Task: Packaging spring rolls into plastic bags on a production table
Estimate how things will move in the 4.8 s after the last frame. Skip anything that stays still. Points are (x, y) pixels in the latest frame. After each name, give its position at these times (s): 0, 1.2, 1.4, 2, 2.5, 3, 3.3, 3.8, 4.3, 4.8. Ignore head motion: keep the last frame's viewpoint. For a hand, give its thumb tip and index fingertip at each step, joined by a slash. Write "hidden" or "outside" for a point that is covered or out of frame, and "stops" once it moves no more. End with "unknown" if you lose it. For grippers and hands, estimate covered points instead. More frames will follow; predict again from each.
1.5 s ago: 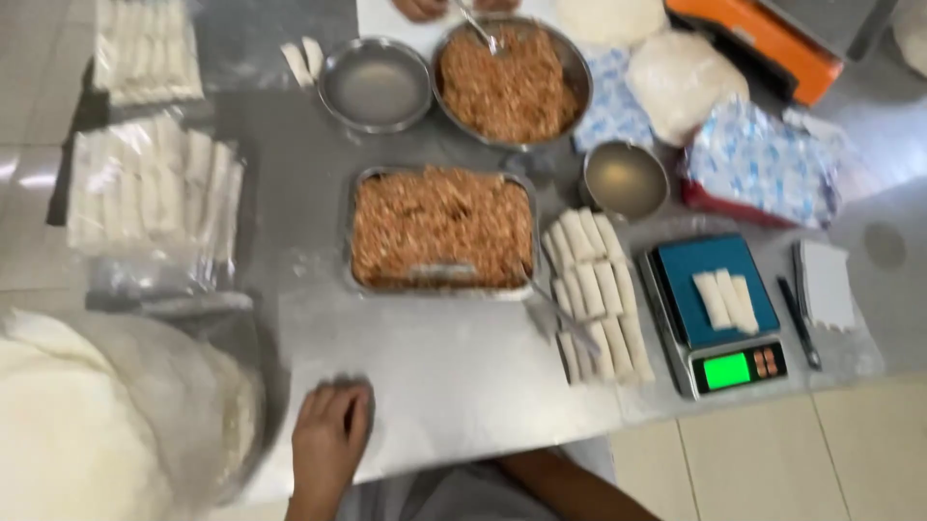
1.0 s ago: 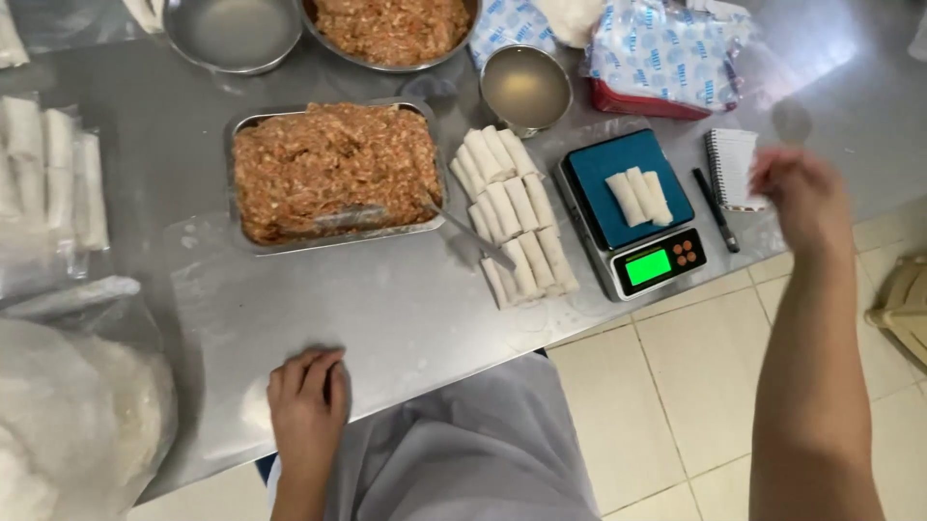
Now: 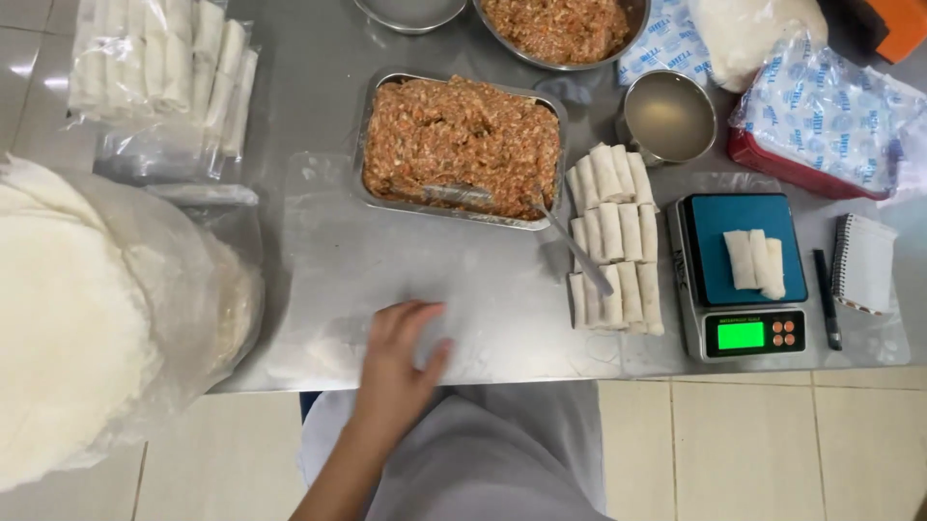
clear plastic bag: hidden (386, 298) (411, 313) (462, 348) (459, 346) (408, 272) stops
metal spoon: (572, 249) (572, 249) (572, 249) (572, 249) (572, 249) (576, 243) (506, 148) (481, 99) stops
bunch of spring rolls: hidden hidden hidden hidden hidden (642, 292) (671, 301) (679, 379) (621, 357) (658, 393)
left hand: (446, 344)/(443, 309) (372, 314)/(352, 314) (336, 338)/(270, 342) (466, 349)/(467, 343) (425, 340)/(406, 308) (573, 268)/(596, 257) (541, 148)/(559, 136) (541, 189)/(531, 162) (618, 365)/(624, 332) (625, 318)/(645, 309)
right hand: (843, 251)/(844, 247) (488, 334)/(442, 331) (465, 343)/(460, 337) (508, 363)/(481, 338) (502, 342)/(473, 301) (642, 289)/(658, 268) (666, 303)/(686, 266) (690, 380)/(673, 355) (629, 365)/(619, 337) (646, 371)/(637, 354)

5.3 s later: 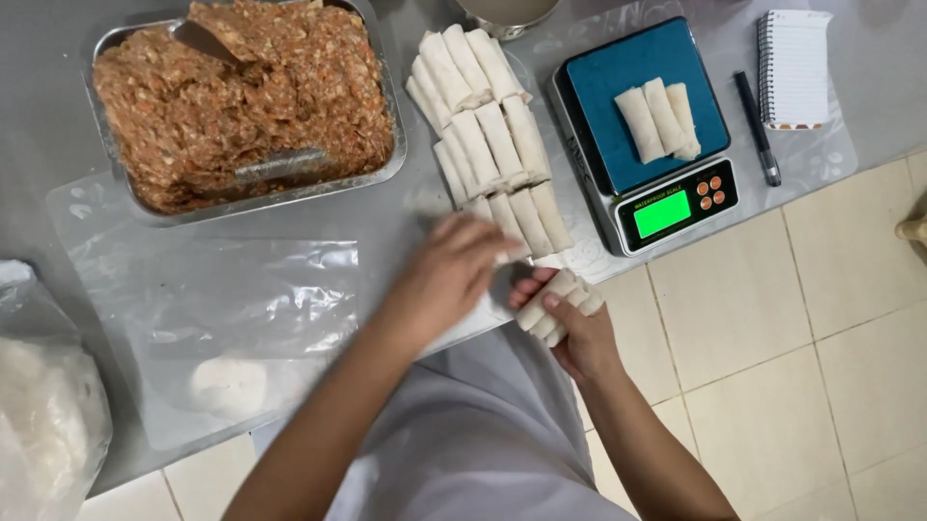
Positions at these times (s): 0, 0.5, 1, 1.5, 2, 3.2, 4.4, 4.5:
clear plastic bag: (239, 300) (239, 300) (239, 300) (239, 300) (239, 300) (224, 332) (230, 366) (221, 376)
bunch of spring rolls: (559, 307) (529, 297) (539, 312) (540, 302) (576, 300) (399, 311) (371, 353) (363, 364)
left hand: (504, 275)/(518, 260) (505, 300)/(508, 269) (467, 266)/(468, 245) (501, 312)/(517, 275) (482, 247)/(482, 217) (384, 399)/(306, 341) (349, 416)/(342, 408) (332, 394)/(328, 382)
right hand: (545, 295)/(537, 266) (513, 284)/(516, 276) (528, 295)/(520, 270) (531, 287)/(533, 265) (564, 268)/(562, 276) (397, 355)/(449, 263) (372, 394)/(392, 311) (378, 390)/(387, 314)

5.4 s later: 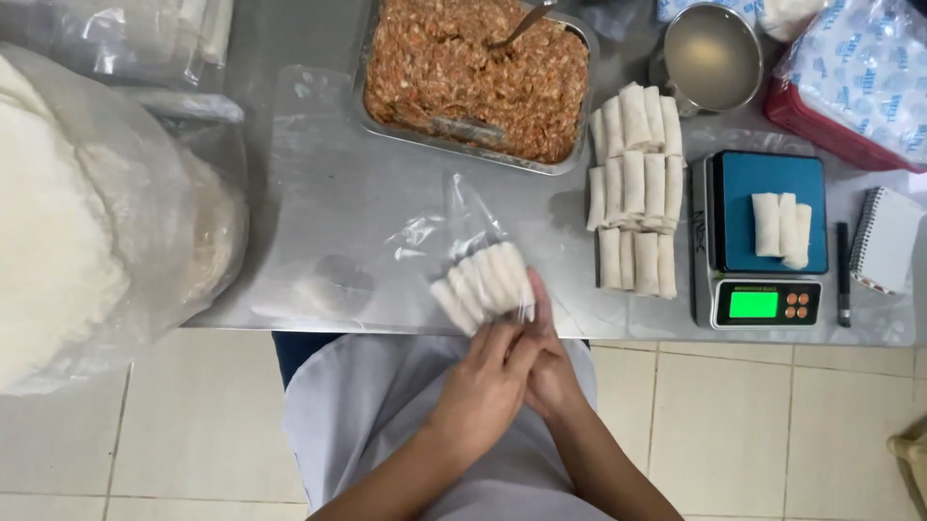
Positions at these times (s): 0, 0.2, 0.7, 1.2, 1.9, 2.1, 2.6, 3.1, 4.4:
clear plastic bag: (463, 260) (450, 279) (428, 271) (418, 265) stops
bunch of spring rolls: (484, 287) (465, 295) (409, 246) (399, 247) stops
bunch of spring rolls: (636, 262) (636, 262) (636, 262) (651, 261) (655, 286) (673, 297) (671, 344) (673, 340) (706, 346)
left hand: (517, 348)/(536, 321) (532, 356)/(535, 342) (472, 325)/(489, 283) (601, 265)/(623, 259) (630, 296)/(641, 253) (646, 326)/(661, 275) (660, 270)/(672, 262) (630, 265)/(647, 260) (664, 298)/(691, 286)
right hand: (511, 338)/(534, 273) (498, 335)/(505, 277) (439, 319)/(464, 252) (663, 270)/(692, 231) (656, 290)/(640, 256) (662, 304)/(652, 268) (653, 320)/(645, 304) (654, 324)/(650, 311) (698, 337)/(705, 338)

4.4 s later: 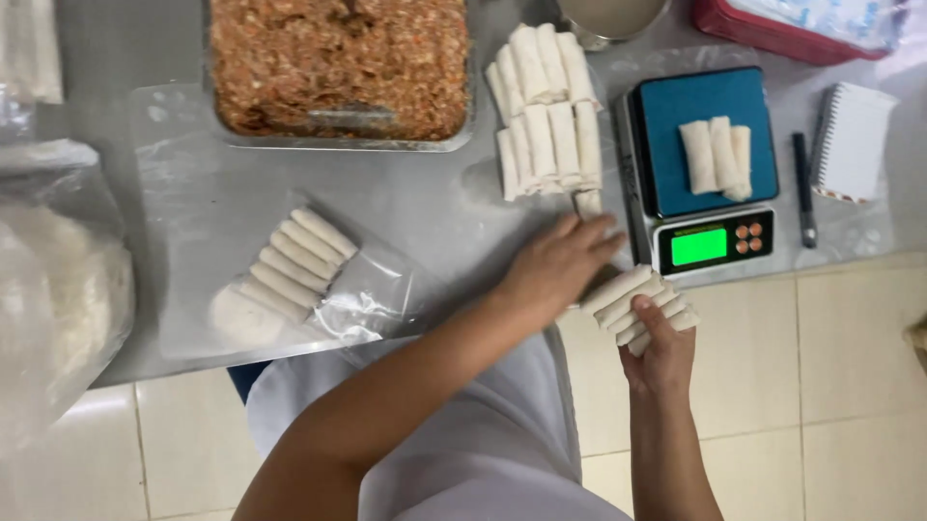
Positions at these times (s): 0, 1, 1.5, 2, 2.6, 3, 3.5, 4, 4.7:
clear plastic bag: (322, 278) (322, 278) (322, 278) (331, 284) (370, 293) (393, 286) (386, 280) (332, 258) (315, 266)
bunch of spring rolls: (297, 263) (297, 263) (297, 263) (297, 263) (297, 263) (319, 271) (329, 272) (290, 229) (280, 235)
bunch of spring rolls: (640, 308) (290, 373) (161, 389) (454, 292) (412, 353) (436, 320) (390, 306) (327, 291) (298, 303)
left hand: (592, 263)/(619, 245) (306, 338)/(287, 260) (238, 390)/(177, 284) (417, 373)/(373, 298) (412, 371)/(419, 343) (314, 285)/(309, 254) (323, 287)/(313, 258) (418, 321)/(403, 280) (343, 355)/(323, 317)
right hand: (636, 297)/(644, 296) (361, 332)/(370, 306) (326, 359)/(362, 291) (474, 317)/(521, 235) (443, 373)/(469, 294) (466, 345)/(480, 282) (426, 330)/(443, 257) (431, 292)/(411, 252) (361, 345)/(327, 295)

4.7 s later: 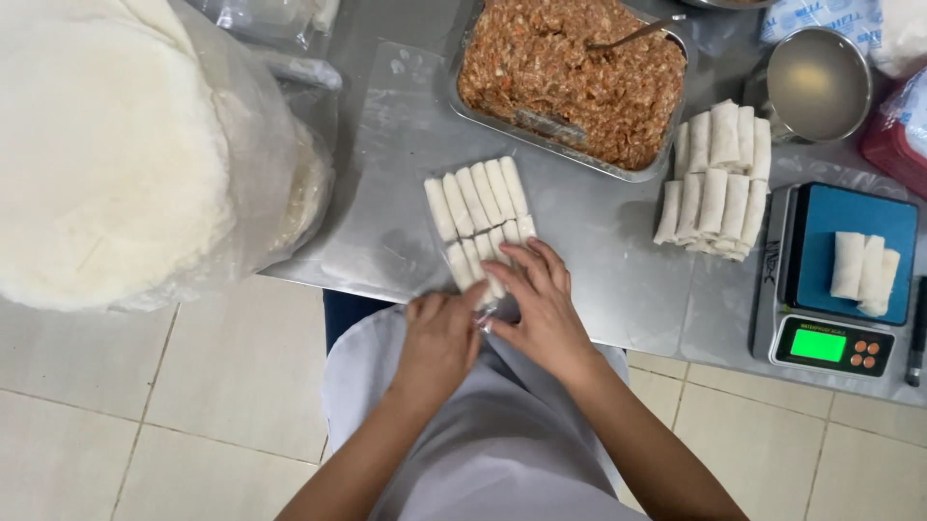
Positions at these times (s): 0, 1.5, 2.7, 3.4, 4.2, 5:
clear plastic bag: (484, 234) (441, 241) outside outside stops
bunch of spring rolls: (475, 197) (450, 206) outside stops
bunch of spring rolls: (492, 258) (430, 268) outside stops
blue-printed plastic packet: (910, 109) (910, 109) (910, 109) (910, 109) outside (526, 292)
left hand: (477, 320)/(480, 280) (425, 318)/(439, 319) (385, 14)/(397, 51) (470, 255)/(470, 256) (483, 253)/(481, 250) (449, 282)/(453, 265)
right hand: (490, 319)/(490, 263) (438, 293)/(424, 232) (550, 281)/(535, 272) outside outside (618, 317)/(616, 283)

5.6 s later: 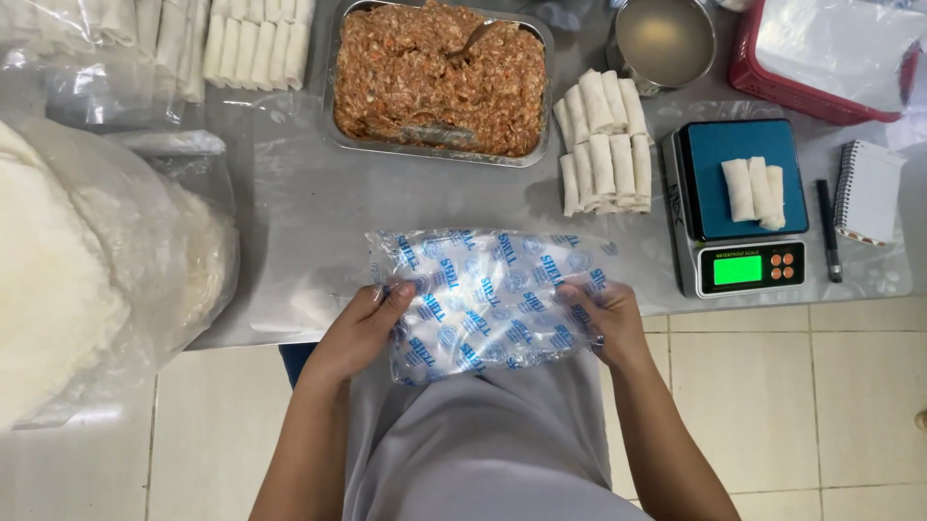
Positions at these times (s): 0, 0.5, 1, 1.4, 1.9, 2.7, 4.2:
blue-printed plastic packet: (490, 301) (638, 177) (832, 15) stops
clear plastic bag: hidden hidden hidden hidden (656, 235) (382, 287) (380, 250)
left hand: (412, 286)/(412, 325) (387, 277)/(397, 264) (387, 279)/(397, 268) (384, 279)/(395, 270) (573, 328)/(563, 233) (341, 292)/(282, 279) (540, 239)/(532, 179)
right hand: (559, 292)/(559, 292) (926, 147)/outside (836, 90)/(838, 69) (823, 97)/(818, 93) (699, 267)/(662, 274) (463, 302)/(463, 308) (643, 199)/(664, 158)

